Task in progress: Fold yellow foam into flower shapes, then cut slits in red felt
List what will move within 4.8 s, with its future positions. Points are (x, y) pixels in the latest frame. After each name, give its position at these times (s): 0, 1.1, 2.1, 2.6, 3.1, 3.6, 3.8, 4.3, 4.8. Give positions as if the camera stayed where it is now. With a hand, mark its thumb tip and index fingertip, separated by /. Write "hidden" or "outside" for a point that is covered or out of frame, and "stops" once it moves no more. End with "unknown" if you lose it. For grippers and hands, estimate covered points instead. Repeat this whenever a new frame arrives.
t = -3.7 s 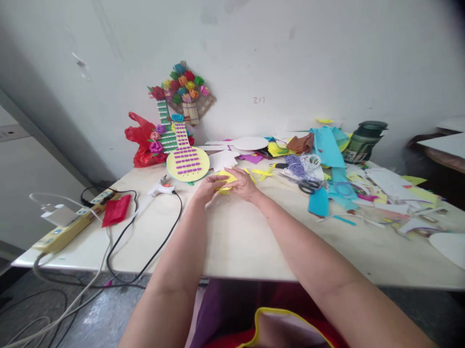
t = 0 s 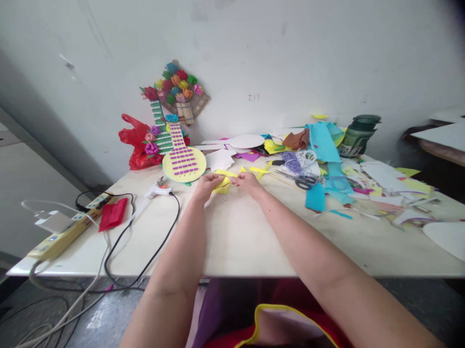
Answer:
yellow foam sheet: (225, 182) (227, 181) (231, 176) (233, 176) (231, 177) (232, 178) (231, 178) stops
left hand: (224, 179)/(224, 179) (228, 183)/(222, 165) (222, 175)/(224, 174) (227, 178)/(228, 182) (225, 177)/(227, 180) (228, 180)/(226, 180) (228, 180)/(226, 181) (227, 180)/(223, 181) (227, 181)/(228, 181)

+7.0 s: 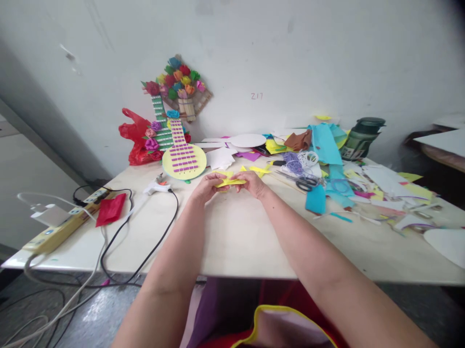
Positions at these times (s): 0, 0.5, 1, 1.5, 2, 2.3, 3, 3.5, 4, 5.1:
right hand: (236, 176)/(231, 179) (230, 181)/(229, 179) (229, 184)/(228, 178) (231, 182)/(230, 176) (231, 182)/(230, 176) (230, 182)/(230, 177) (234, 173)/(235, 182) (230, 179)/(236, 184) (229, 186)/(236, 189) (231, 178)/(236, 183)

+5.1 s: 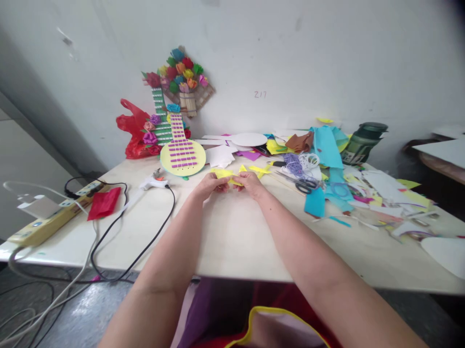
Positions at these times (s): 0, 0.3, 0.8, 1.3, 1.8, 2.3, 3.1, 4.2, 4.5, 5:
right hand: (231, 176)/(235, 182) (231, 174)/(233, 180) (231, 175)/(234, 180) (230, 175)/(236, 180) (229, 178)/(234, 180) (230, 176)/(235, 181) (231, 173)/(234, 181) (230, 182)/(234, 183) (237, 169)/(234, 177) (233, 180)/(234, 178)

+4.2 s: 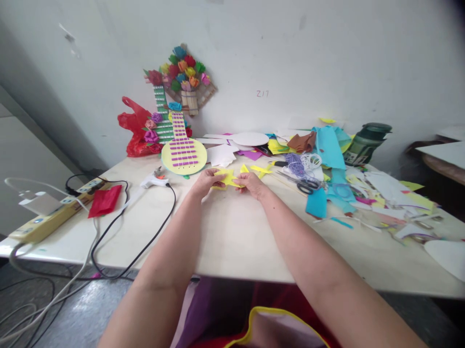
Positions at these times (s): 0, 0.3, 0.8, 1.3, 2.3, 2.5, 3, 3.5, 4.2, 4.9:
left hand: (227, 176)/(226, 176) (227, 175)/(223, 176) (229, 180)/(228, 179) (226, 181)/(228, 178) (221, 177)/(226, 176) (224, 181)/(228, 177) (223, 180)/(226, 177) (232, 182)/(228, 185) (232, 183)/(227, 187) (226, 173)/(221, 181)
right hand: (231, 181)/(235, 183) (238, 168)/(235, 177) (234, 180)/(235, 178) (236, 180)/(235, 176) (242, 173)/(239, 177) (235, 176)/(236, 178) (234, 182)/(233, 179) (234, 183)/(233, 181) (233, 183)/(236, 187) (234, 178)/(236, 181)

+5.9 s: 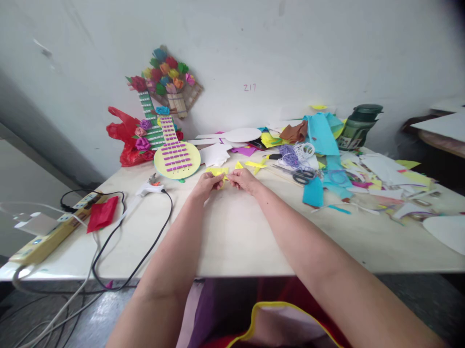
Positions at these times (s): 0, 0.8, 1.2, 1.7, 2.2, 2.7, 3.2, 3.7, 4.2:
left hand: (226, 175)/(222, 183) (219, 172)/(214, 178) (218, 173)/(213, 178) (221, 172)/(217, 180) (221, 171)/(217, 178) stops
right hand: (225, 176)/(231, 181) (226, 173)/(228, 179) (231, 167)/(228, 176) (223, 181)/(227, 185) (220, 180)/(224, 184) (219, 182)/(223, 188) (216, 180)/(220, 187) stops

